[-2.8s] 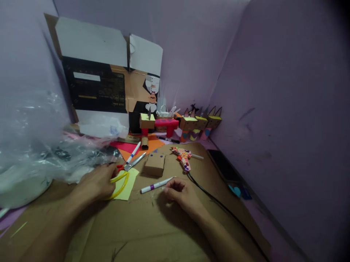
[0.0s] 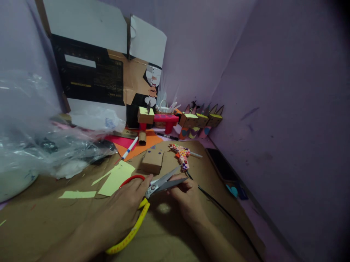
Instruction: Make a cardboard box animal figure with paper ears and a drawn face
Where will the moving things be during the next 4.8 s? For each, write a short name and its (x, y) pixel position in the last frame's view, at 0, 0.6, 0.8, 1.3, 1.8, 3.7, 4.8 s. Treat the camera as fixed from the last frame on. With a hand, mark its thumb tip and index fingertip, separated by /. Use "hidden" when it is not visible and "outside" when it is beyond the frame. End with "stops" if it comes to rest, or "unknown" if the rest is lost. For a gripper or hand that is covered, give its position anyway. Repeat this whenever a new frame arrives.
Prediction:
scissors with red and yellow handles: (147, 197) (146, 197) (147, 197) (147, 197) (146, 197) (145, 196) (139, 190)
left hand: (133, 202)/(154, 179) (133, 202)/(152, 177) (133, 203)/(153, 177) (131, 204)/(152, 178) (132, 202)/(152, 177) (141, 202)/(155, 178) (132, 192)/(143, 172)
right hand: (168, 186)/(168, 187) (166, 186)/(165, 186) (165, 187)/(164, 187) (167, 188)/(164, 187) (166, 188)/(164, 188) (167, 186)/(166, 186) (173, 180)/(177, 182)

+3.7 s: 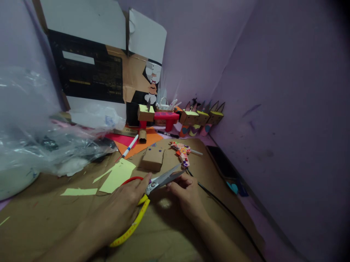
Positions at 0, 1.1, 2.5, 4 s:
scissors with red and yellow handles: (145, 193) (140, 187) (148, 188) (146, 186)
tiny paper cutout: hidden (175, 182) (169, 177) (168, 174)
left hand: (142, 199)/(155, 176) (133, 189)/(143, 169) (133, 195)/(152, 175) (136, 188)/(147, 168)
right hand: (168, 183)/(166, 183) (174, 177)/(177, 179) (170, 178)/(167, 181) (168, 173)/(168, 177)

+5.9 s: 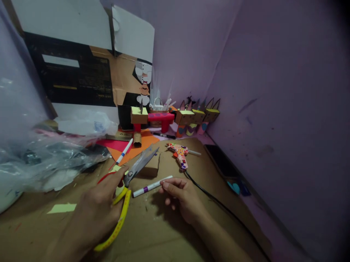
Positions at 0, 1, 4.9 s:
scissors with red and yellow handles: (124, 186) (137, 203) hidden
tiny paper cutout: (162, 183) hidden (176, 177)
left hand: (120, 194)/(131, 170) (120, 208)/(144, 188) unknown
right hand: (161, 183)/(159, 185) (167, 184)/(166, 184) (175, 179)/(175, 183)

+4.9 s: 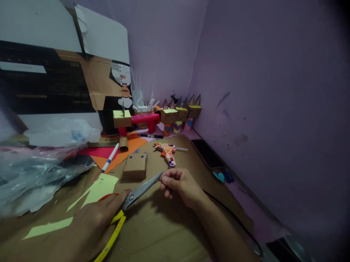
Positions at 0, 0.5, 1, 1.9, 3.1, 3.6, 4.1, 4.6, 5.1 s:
scissors with red and yellow handles: hidden (100, 187) (101, 190) (96, 195) stops
cardboard box animal head with paper ears: (135, 166) (135, 166) (135, 166) (146, 174) (149, 186) (148, 186) (150, 183) (137, 170) (138, 172)
colorful patterned hot glue gun: (167, 151) (167, 151) (167, 151) (167, 151) (167, 151) (167, 151) (167, 151) (166, 150) (175, 138)
tiny paper cutout: (161, 178) (158, 177) (157, 171) (155, 160) (145, 178) hidden hidden hidden hidden
right hand: (159, 179)/(161, 183) (159, 177)/(159, 179) (145, 170)/(149, 160) (154, 161)/(152, 162) (149, 177)/(147, 182) (150, 179)/(147, 183) (163, 156)/(163, 161) (166, 153)/(172, 160) (167, 152)/(170, 153)

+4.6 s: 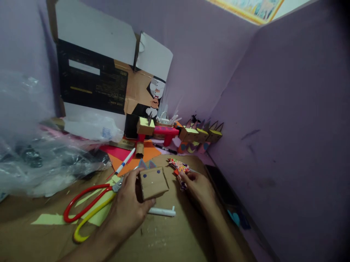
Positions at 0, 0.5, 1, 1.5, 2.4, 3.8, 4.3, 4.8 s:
cardboard box animal head with paper ears: (154, 183) (154, 185) (157, 189) (157, 193) (157, 196) (156, 198) (157, 193) (159, 192)
colorful patterned hot glue gun: (179, 167) (193, 159) (194, 182) (185, 195) (185, 187) (182, 189) (199, 160) (174, 166)
left hand: (150, 196)/(144, 172) (150, 199)/(146, 173) (151, 201)/(150, 175) (147, 204)/(152, 177) (147, 207)/(156, 182) (147, 211)/(157, 184) (150, 202)/(154, 179) (152, 204)/(152, 178)
right hand: (182, 172)/(185, 181) (186, 172)/(187, 173) (189, 196)/(188, 193) (187, 208)/(180, 189) (185, 201)/(176, 193) (183, 205)/(178, 205) (190, 176)/(192, 181) (174, 172)/(177, 179)

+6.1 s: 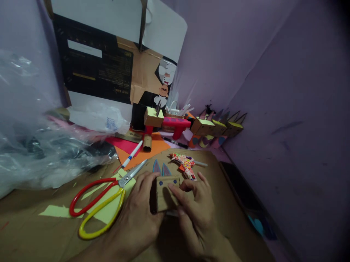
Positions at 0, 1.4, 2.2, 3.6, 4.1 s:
cardboard box animal head with paper ears: (167, 193) (164, 182) (160, 176) (170, 186) (171, 185)
left hand: (159, 202)/(161, 174) (159, 194)/(156, 166) (159, 193)/(154, 161) (132, 155)/(135, 154) (140, 171)/(142, 166)
right hand: (184, 207)/(169, 188) (206, 178)/(204, 171) (202, 184)/(204, 173) (183, 187)/(186, 176) (186, 186)/(190, 174)

